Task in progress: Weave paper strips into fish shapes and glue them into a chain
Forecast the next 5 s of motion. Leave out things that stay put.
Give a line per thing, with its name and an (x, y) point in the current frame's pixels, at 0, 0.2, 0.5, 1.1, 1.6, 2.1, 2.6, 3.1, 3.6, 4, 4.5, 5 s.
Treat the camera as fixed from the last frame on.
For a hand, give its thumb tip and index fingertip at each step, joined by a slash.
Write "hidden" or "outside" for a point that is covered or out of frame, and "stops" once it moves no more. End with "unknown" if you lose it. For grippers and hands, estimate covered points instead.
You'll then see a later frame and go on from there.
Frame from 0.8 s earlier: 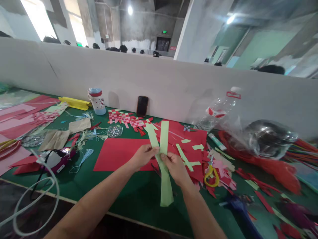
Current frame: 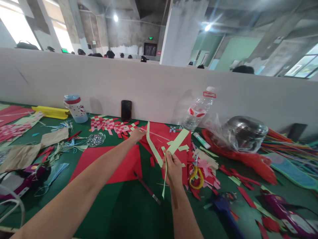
long light green paper strip: (167, 157) (160, 159) (142, 175) (101, 191) (106, 198) (109, 200) (106, 202) stops
left hand: (146, 129)/(145, 129) (149, 132)/(148, 134) (145, 145)/(144, 150) (123, 177)/(127, 178) (124, 178)/(126, 180) (124, 167)/(131, 174) (125, 167)/(130, 175) (125, 165)/(127, 176) (126, 169)/(131, 176) (126, 170)/(130, 177) stops
right hand: (167, 151)/(162, 152) (157, 153)/(154, 159) (139, 163)/(141, 170) (135, 167)/(134, 158) (131, 166)/(134, 159) (130, 164)/(131, 163) (128, 167)/(129, 165) (128, 164)/(127, 166) (129, 163)/(131, 168) (130, 163)/(130, 168) (130, 162)/(132, 169) (128, 163)/(132, 170)

